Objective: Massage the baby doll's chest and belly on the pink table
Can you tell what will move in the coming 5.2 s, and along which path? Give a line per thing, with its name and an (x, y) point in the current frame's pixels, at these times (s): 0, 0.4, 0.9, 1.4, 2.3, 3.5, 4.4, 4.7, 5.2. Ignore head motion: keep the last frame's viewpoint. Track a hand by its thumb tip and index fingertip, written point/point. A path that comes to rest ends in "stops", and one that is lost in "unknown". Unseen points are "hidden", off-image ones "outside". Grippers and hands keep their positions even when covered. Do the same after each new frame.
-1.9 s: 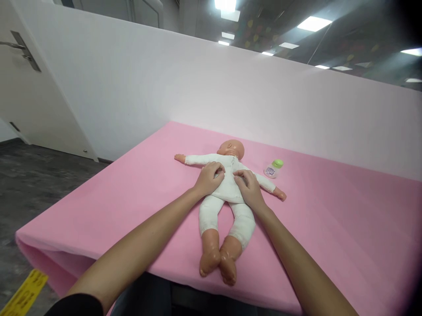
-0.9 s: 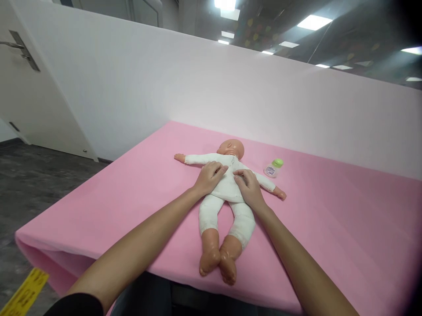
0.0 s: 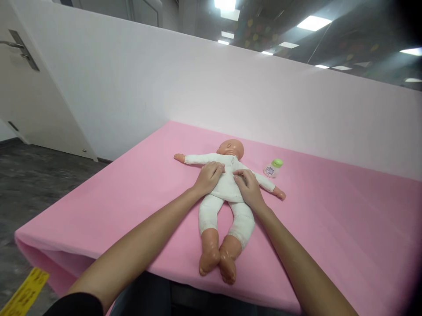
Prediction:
left hand: (223, 164)/(224, 174) (221, 163)/(224, 174) (220, 164)/(224, 173) (218, 172)/(220, 174) (220, 174)/(224, 173) (223, 173)/(226, 170) (224, 174)/(224, 175) (225, 174)/(229, 166) (225, 174)/(225, 173)
right hand: (237, 177)/(234, 175) (237, 177)/(234, 175) (237, 177)/(234, 175) (237, 177)/(234, 176) (237, 176)/(234, 175) (235, 177)/(234, 172) (230, 179)/(235, 180) (228, 181)/(233, 166) (229, 180)/(235, 181)

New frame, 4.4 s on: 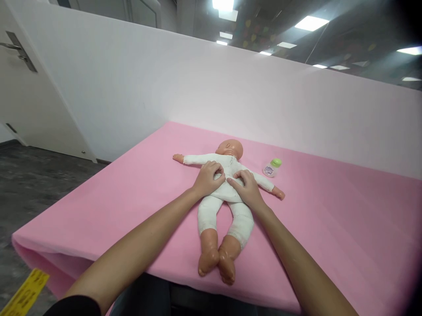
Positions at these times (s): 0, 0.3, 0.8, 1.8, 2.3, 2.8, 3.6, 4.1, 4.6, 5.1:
left hand: (224, 174)/(223, 176) (224, 174)/(228, 167) (224, 174)/(224, 173) (224, 174)/(227, 170) (224, 174)/(227, 172) (224, 173)/(224, 176) (222, 173)/(228, 168) (221, 173)/(226, 170) (220, 172)/(224, 168) (221, 172)/(217, 177)
right hand: (229, 179)/(234, 180) (227, 181)/(232, 166) (228, 180)/(234, 181) (227, 180)/(233, 165) (228, 179)/(232, 167) (228, 180)/(233, 165) (229, 179)/(234, 164) (230, 179)/(231, 169) (230, 179)/(234, 164) (228, 179)/(230, 175)

